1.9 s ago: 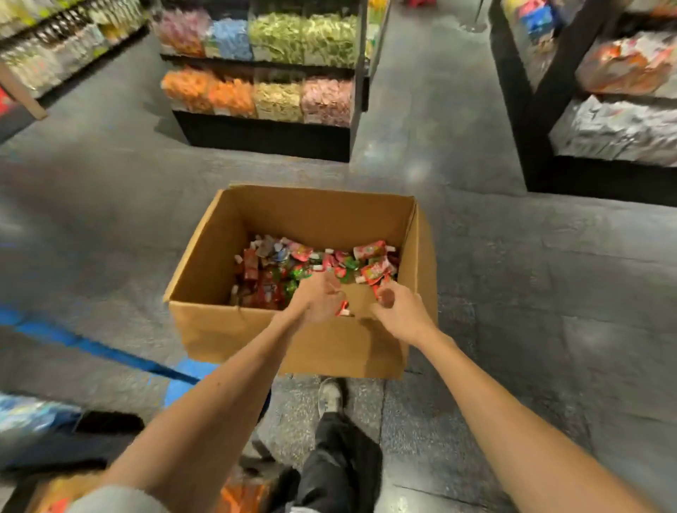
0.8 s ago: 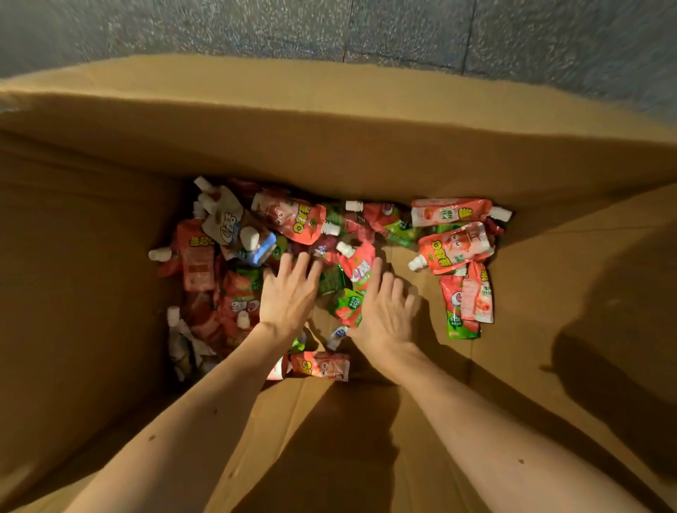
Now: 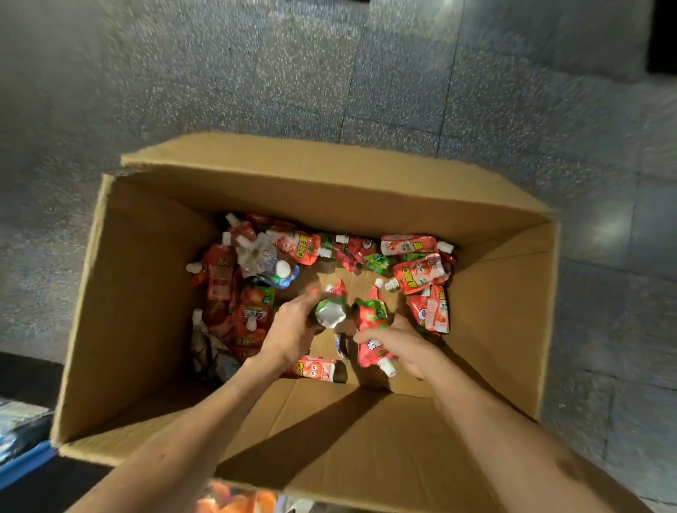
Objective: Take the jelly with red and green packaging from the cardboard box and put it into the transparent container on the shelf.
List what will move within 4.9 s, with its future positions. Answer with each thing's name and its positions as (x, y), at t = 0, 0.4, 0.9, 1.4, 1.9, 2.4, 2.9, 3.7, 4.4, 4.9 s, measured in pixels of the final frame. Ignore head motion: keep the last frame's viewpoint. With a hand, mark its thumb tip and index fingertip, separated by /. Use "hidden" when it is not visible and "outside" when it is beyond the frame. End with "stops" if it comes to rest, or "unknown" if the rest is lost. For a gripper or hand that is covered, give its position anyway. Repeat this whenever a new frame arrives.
red and green jelly pouch: (331, 307) (261, 347) hidden hidden hidden hidden hidden hidden hidden hidden
red and green jelly pouch: (372, 307) (437, 346) hidden hidden hidden hidden hidden hidden hidden hidden
red and green jelly pouch: (372, 345) (444, 423) hidden hidden hidden hidden hidden hidden hidden hidden
left hand: (316, 323)/(330, 297) (283, 362)/(280, 337) unknown
right hand: (348, 342)/(374, 320) (397, 370)/(384, 364) unknown

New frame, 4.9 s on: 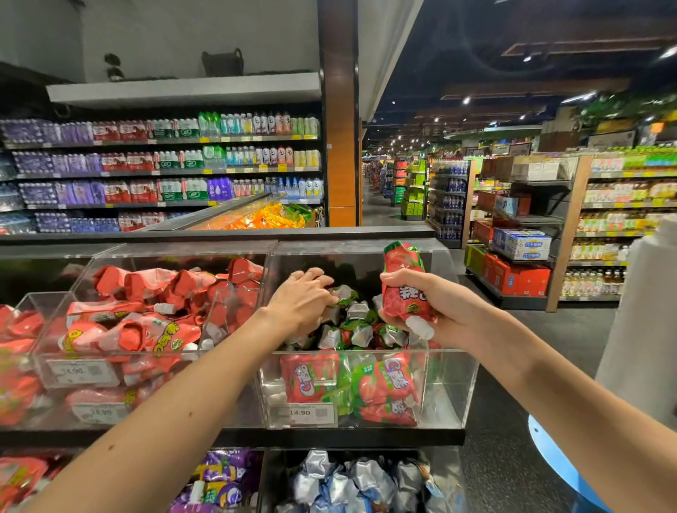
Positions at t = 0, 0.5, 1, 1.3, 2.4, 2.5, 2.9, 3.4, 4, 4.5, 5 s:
red and green jelly pouch: (403, 259) (360, 275) (317, 291) (322, 330) (303, 362) stops
red and green jelly pouch: (406, 294) (381, 294) (390, 296) (392, 286) (357, 320) (361, 325) (379, 358) stops
left hand: (320, 311)/(338, 297) (354, 256)/(366, 277) (332, 284)/(321, 266) (320, 345)/(336, 323) (350, 323)/(348, 300) (355, 324)/(349, 305) (367, 347)/(341, 354) (369, 312)/(362, 315) outside outside outside
right hand: (381, 282)/(380, 283) (355, 292)/(334, 295) (362, 284)/(372, 295) (369, 272)/(376, 273) (341, 330)/(352, 297) (347, 339)/(357, 306) (370, 349)/(391, 332) (384, 325)/(395, 330) outside outside outside

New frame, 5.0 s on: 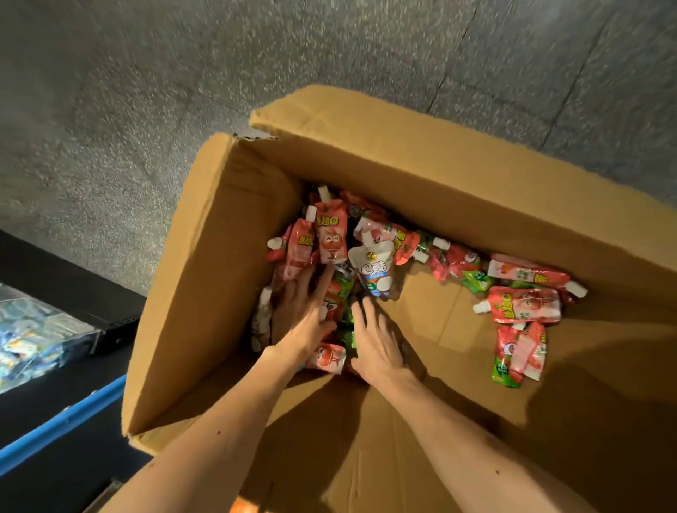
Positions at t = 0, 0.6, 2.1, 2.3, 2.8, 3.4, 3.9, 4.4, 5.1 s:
left hand: (333, 331)/(325, 267) (316, 333)/(331, 296) unknown
right hand: (359, 358)/(358, 300) (353, 346)/(360, 329) unknown

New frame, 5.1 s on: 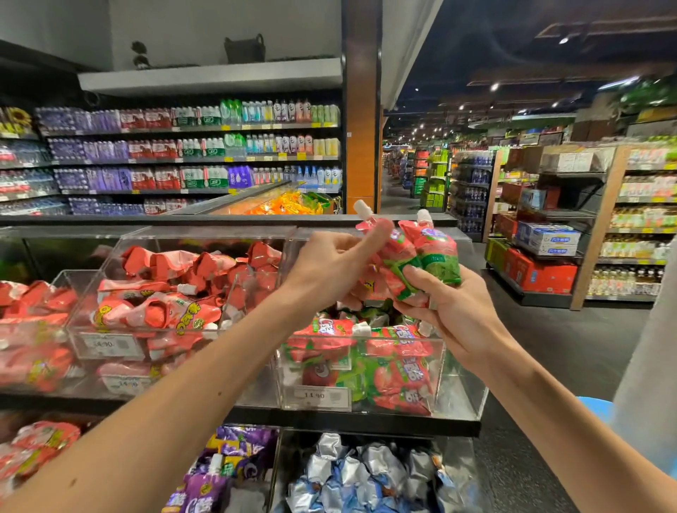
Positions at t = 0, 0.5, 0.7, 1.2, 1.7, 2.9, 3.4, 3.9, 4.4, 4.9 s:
red and green jelly pouch: (394, 257) (359, 252) (384, 294) (401, 320) (389, 321) (389, 321) (389, 321) (389, 321) hidden hidden
red and green jelly pouch: (436, 252) (456, 243) (477, 227) (465, 241) (444, 224) (388, 274) (380, 275) hidden hidden hidden
pink jelly pouch with yellow lettering: (369, 283) (407, 264) (426, 246) (417, 261) (395, 241) (328, 259) (324, 269) (179, 322) outside outside
left hand: (394, 223)/(385, 263) (374, 259)/(359, 236) (376, 312)/(380, 290) (398, 334)/(400, 319) (402, 246)/(405, 265) (346, 254)/(329, 240) (343, 267)/(327, 252) (177, 299)/(195, 303) outside outside
right hand: (405, 271)/(406, 268) (429, 254)/(433, 252) (444, 236)/(454, 237) (434, 254)/(445, 250) (421, 235)/(417, 232) (384, 269)/(402, 257) (400, 290)/(397, 285) (171, 357)/(196, 325) outside outside

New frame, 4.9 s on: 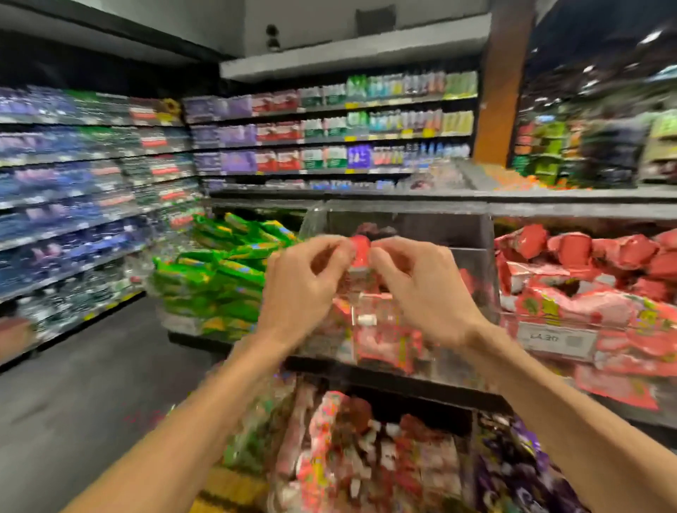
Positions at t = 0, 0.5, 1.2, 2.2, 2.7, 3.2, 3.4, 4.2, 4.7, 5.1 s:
pink jelly pouch with yellow lettering: (360, 259) (342, 241) (353, 254) hidden hidden hidden hidden hidden hidden hidden
left hand: (351, 245)/(354, 247) (337, 238)/(341, 229) (350, 240)/(348, 240) unknown
right hand: (369, 249)/(359, 258) (354, 239)/(357, 239) (356, 242)/(361, 236) unknown

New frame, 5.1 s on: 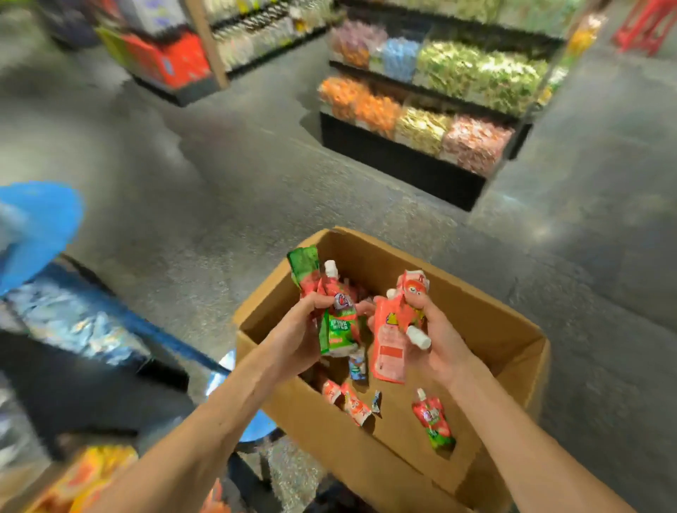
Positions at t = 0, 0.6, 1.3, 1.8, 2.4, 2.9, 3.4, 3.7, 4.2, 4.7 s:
red and green jelly pouch: (307, 271) outside hidden hidden hidden outside hidden hidden hidden hidden
red and green jelly pouch: (338, 317) outside hidden hidden hidden hidden hidden hidden hidden hidden
bunch of pink jelly pouches: (398, 326) outside hidden hidden hidden hidden hidden hidden hidden hidden
left hand: (337, 302)/(359, 301) outside unknown

